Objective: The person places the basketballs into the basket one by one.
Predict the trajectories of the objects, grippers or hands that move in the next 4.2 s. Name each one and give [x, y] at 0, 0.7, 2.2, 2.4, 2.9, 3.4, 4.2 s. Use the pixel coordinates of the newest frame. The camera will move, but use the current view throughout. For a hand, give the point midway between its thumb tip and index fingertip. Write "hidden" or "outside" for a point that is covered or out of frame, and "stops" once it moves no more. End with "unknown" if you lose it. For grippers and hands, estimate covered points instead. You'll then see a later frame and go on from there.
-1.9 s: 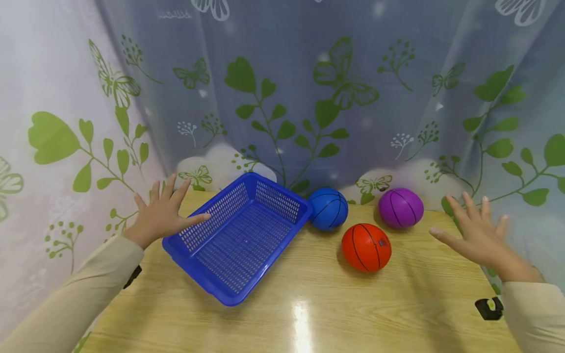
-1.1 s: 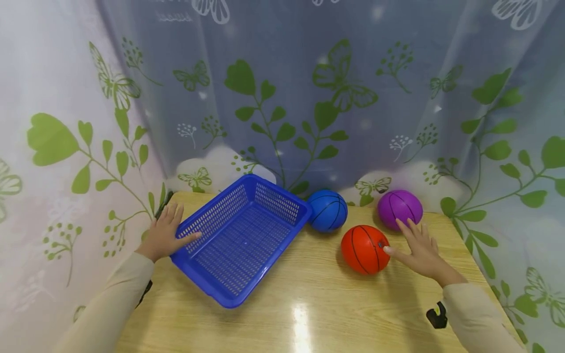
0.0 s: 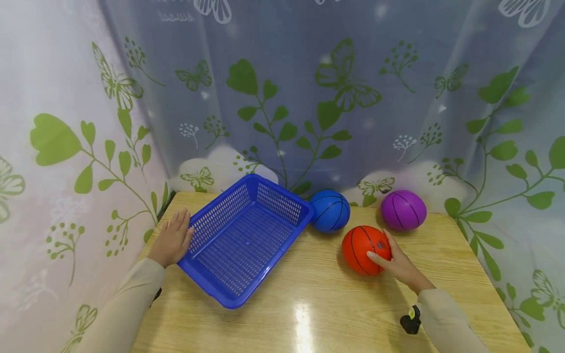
orange-red mini basketball: [366, 250] [366, 251] [317, 209] [305, 204] [282, 207] [274, 210] [271, 216]
right hand: [373, 236] [371, 237] [326, 199] [314, 195] [291, 196] [279, 201] [273, 206]

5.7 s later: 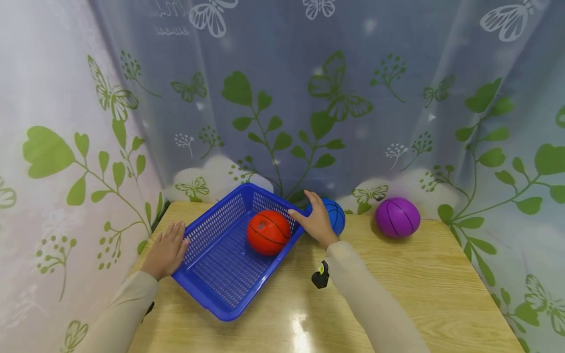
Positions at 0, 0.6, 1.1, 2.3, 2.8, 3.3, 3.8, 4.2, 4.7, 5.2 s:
purple mini basketball: [398, 218] [398, 218] [398, 218] [396, 217] [394, 219] [388, 223] [376, 216] [374, 216] [373, 220] [372, 221]
right hand: [297, 199] [336, 195] [370, 198] [393, 213] [386, 223] [380, 233] [375, 209] [371, 210] [375, 214] [376, 212]

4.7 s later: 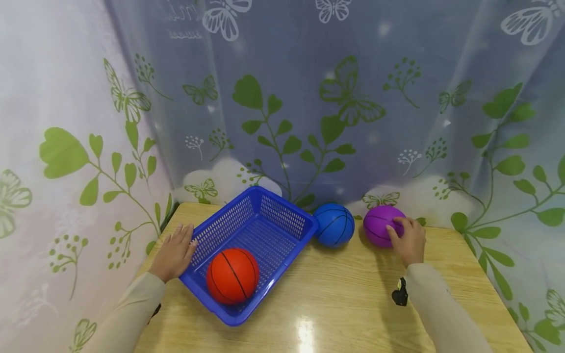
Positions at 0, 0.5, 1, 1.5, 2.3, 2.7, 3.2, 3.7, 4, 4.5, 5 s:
purple mini basketball: [384, 227] [383, 228] [375, 232] [376, 233] [388, 231] [381, 228] [359, 219] [326, 215] [302, 217] [275, 227] [268, 238]
right hand: [386, 221] [386, 219] [378, 225] [378, 226] [390, 224] [383, 222] [362, 214] [332, 211] [310, 212] [282, 222] [274, 230]

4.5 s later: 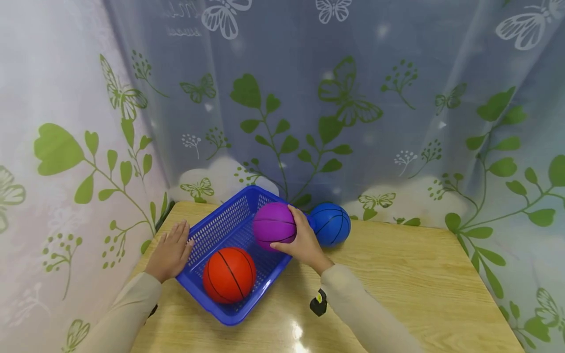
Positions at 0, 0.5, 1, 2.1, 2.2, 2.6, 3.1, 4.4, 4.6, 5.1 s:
purple mini basketball: [275, 227] [266, 236] [267, 239] [266, 241] [266, 240] [260, 228] stops
right hand: [280, 222] [271, 230] [269, 231] [271, 230] [272, 229] [289, 216] [319, 204] [334, 215] stops

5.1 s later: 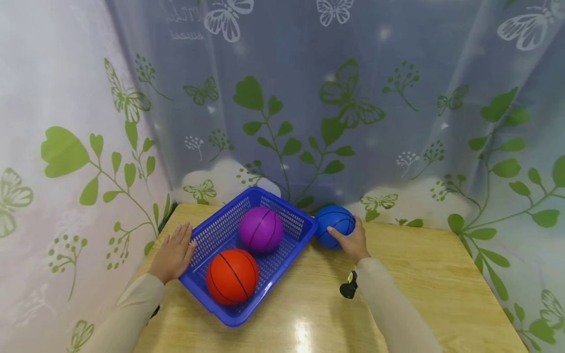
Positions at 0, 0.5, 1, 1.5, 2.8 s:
blue mini basketball: [335, 227] [342, 223] [332, 217] [298, 227] [269, 235]
right hand: [340, 218] [349, 214] [340, 211] [308, 219] [281, 235]

